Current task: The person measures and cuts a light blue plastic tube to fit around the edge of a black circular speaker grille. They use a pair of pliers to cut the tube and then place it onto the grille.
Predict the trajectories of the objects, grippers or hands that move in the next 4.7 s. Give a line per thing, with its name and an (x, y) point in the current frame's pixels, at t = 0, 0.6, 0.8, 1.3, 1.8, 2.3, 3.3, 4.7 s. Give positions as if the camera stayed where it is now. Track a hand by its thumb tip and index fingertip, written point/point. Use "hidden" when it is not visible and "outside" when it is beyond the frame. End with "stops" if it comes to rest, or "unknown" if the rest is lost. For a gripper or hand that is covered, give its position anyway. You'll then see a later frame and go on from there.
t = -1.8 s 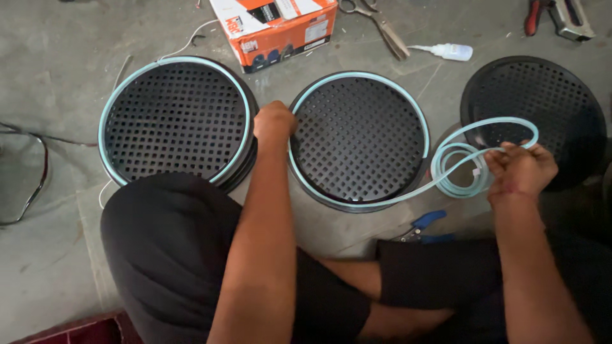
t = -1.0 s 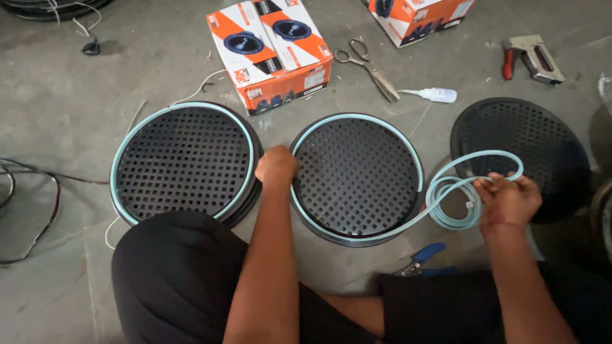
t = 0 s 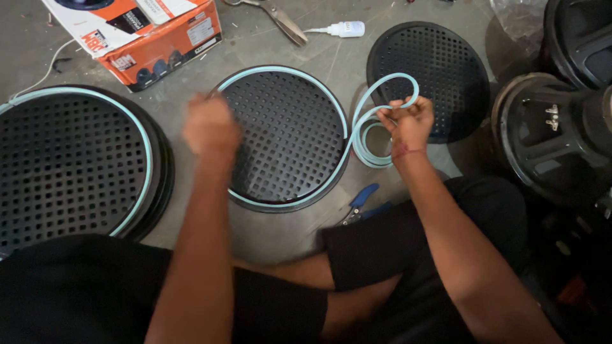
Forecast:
light blue plastic tube: (356, 129) (357, 129) (354, 121) (355, 123) (356, 128) (359, 128) (470, 107) (442, 198)
left hand: (234, 119)/(226, 104) (351, 149)/(342, 146) (349, 147)/(341, 144) (349, 142)/(342, 140) (347, 144)/(344, 145) (359, 140)/(351, 140) (436, 98)/(479, 40) (532, 273)/(511, 237)
right hand: (393, 110)/(408, 98) (390, 108)/(402, 100) (387, 110)/(401, 102) (388, 111)/(402, 102) (390, 112)/(402, 103) (423, 107)/(420, 102) (467, 176)/(503, 88) (413, 213)/(384, 192)

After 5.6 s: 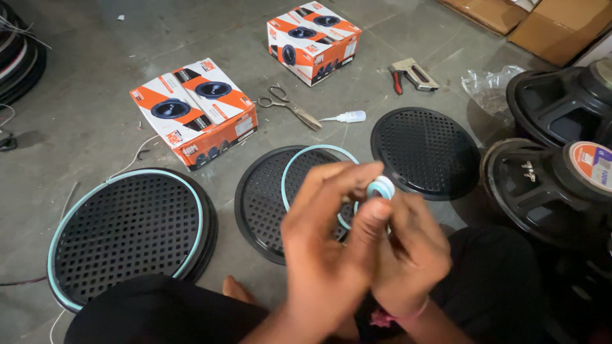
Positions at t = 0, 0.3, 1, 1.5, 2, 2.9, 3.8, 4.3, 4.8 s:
light blue plastic tube: (380, 189) (387, 200) (329, 187) (334, 194) (333, 190) stops
blue-handled cutting pliers: (373, 260) (373, 260) (373, 260) (368, 269) (362, 221) (353, 219) (357, 224) (354, 224) (350, 220)
left hand: (379, 198)/(372, 172) (378, 203)/(382, 191) (322, 191)/(329, 189) (324, 204)/(326, 205) (325, 201)/(326, 199) (329, 198)/(329, 190) (329, 201)/(333, 187) (326, 201)/(332, 189) (323, 199)/(331, 188)
right hand: (370, 210)/(375, 192) (377, 201)/(388, 176) (396, 209)/(396, 186) (377, 258)/(366, 250) (357, 238)/(353, 221) (353, 235)/(350, 206) (359, 257)/(338, 217) (362, 253)/(338, 213) (359, 246)/(339, 205)

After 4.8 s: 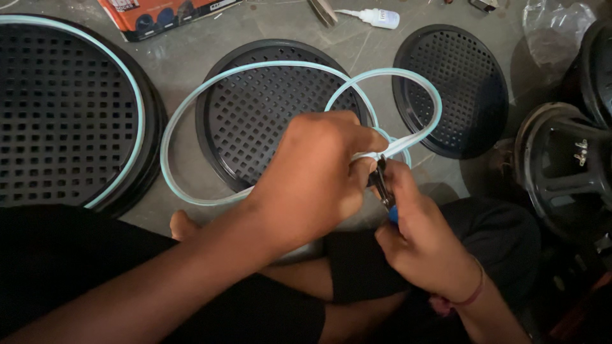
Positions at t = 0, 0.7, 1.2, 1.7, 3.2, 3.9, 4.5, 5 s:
light blue plastic tube: (392, 149) (396, 139) (393, 139) (378, 131) (350, 126) (380, 134) (386, 137) (405, 129)
blue-handled cutting pliers: (384, 191) (386, 189) (382, 188) (384, 176) hidden (384, 161) (392, 166) (392, 164)
left hand: (366, 162)/(385, 147) (368, 157)/(386, 141) (377, 165)/(386, 147) (365, 154)/(371, 128) (353, 149)/(343, 153) (369, 153)/(381, 119) (380, 152)/(369, 147) (395, 152)/(378, 153)
right hand: (383, 225)/(373, 165) (383, 230)/(367, 174) (361, 177)/(371, 172) (373, 179)/(378, 155) (326, 158)/(326, 147) (351, 170)/(358, 122) (372, 186)/(359, 135) (374, 178)/(356, 152)

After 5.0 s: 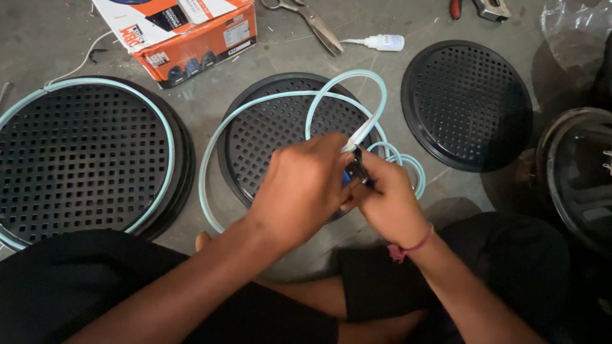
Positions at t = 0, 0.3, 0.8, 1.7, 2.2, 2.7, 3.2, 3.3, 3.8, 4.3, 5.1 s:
light blue plastic tube: (356, 140) (351, 141) (358, 140) (332, 135) (346, 133) (338, 127) (338, 124) (344, 129) (346, 132) (343, 128) (354, 126)
blue-handled cutting pliers: (356, 171) (353, 169) (356, 168) (339, 163) (345, 163) (348, 160) (350, 160) (351, 161) (347, 165) (346, 157) (351, 156)
left hand: (350, 160)/(335, 162) (342, 157)/(335, 154) (346, 186)/(340, 160) (329, 156)/(322, 155) (338, 156)/(335, 151) (329, 149)/(332, 141) (331, 145)/(332, 138) (333, 148)/(334, 141) (337, 156)/(334, 137) (335, 155)/(322, 135) (346, 151)/(332, 146)
right hand: (354, 186)/(335, 163) (352, 193)/(336, 146) (359, 193)/(338, 141) (328, 171)/(340, 158) (341, 176)/(343, 153) (347, 167)/(341, 144) (340, 164)/(346, 151) (339, 164)/(344, 153) (327, 180)/(327, 142) (342, 172)/(337, 135) (345, 171)/(349, 153)

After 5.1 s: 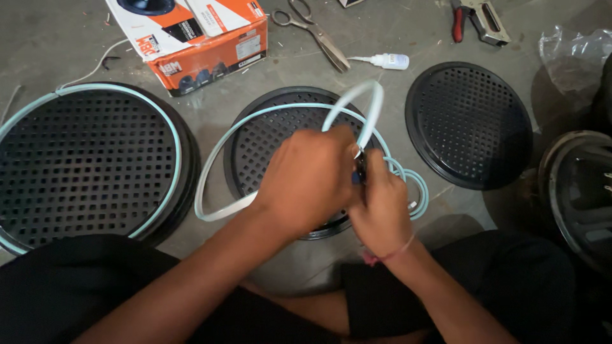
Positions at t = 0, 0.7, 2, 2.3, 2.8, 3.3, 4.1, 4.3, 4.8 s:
light blue plastic tube: (363, 140) (357, 141) (369, 154) (389, 181) (408, 200) (390, 185) (393, 186) (395, 181) (382, 164)
blue-handled cutting pliers: (359, 169) (357, 167) (419, 175) (462, 187) (501, 207) (437, 201) (517, 119) (519, 118) (484, 116)
left hand: (355, 164)/(341, 159) (346, 149)/(338, 151) (362, 162)/(368, 150) (383, 181)/(392, 173) (398, 208)/(380, 210) (392, 210)/(394, 178) (395, 213)/(394, 185) (395, 209)/(390, 182) (383, 176)/(376, 171)
right hand: (352, 183)/(357, 166) (355, 190)/(349, 135) (405, 172)/(390, 159) (408, 192)/(405, 180) (426, 197)/(418, 181) (403, 213)/(397, 172) (509, 157)/(475, 82) (515, 153)/(472, 78) (493, 140)/(451, 72)

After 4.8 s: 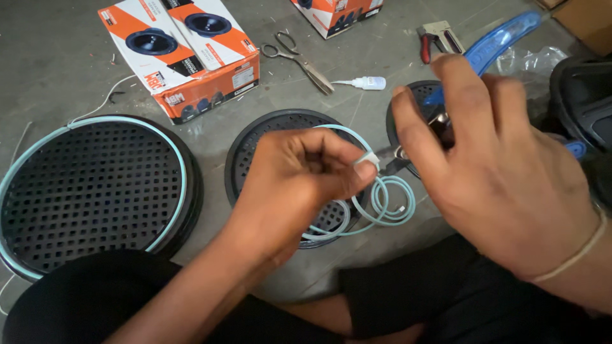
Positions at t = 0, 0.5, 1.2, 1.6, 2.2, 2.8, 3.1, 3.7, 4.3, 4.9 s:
light blue plastic tube: (367, 164) (356, 178) (351, 187) (353, 185) (350, 189) (345, 189) (343, 188) (326, 186) (326, 166) (327, 180)
blue-handled cutting pliers: (438, 119) (402, 123) (390, 139) (413, 119) (412, 130) (393, 112) (382, 111) (378, 85) (345, 81) (339, 111)
left hand: (369, 174)/(363, 170) (355, 170)/(354, 169) (336, 151)/(341, 156) (353, 159)/(359, 161) (355, 170)/(355, 169) (350, 159)/(349, 161) (350, 159)/(345, 161) (337, 142)/(340, 144) (319, 104)/(323, 109) (308, 134)/(295, 125)
right hand: (447, 137)/(410, 89) (414, 146)/(376, 96) (414, 183)/(366, 117) (459, 127)/(386, 89) (448, 135)/(389, 88) (430, 131)/(368, 88) (424, 141)/(354, 91) (383, 94)/(382, 73) (369, 75)/(353, 53) (370, 100)/(359, 83)

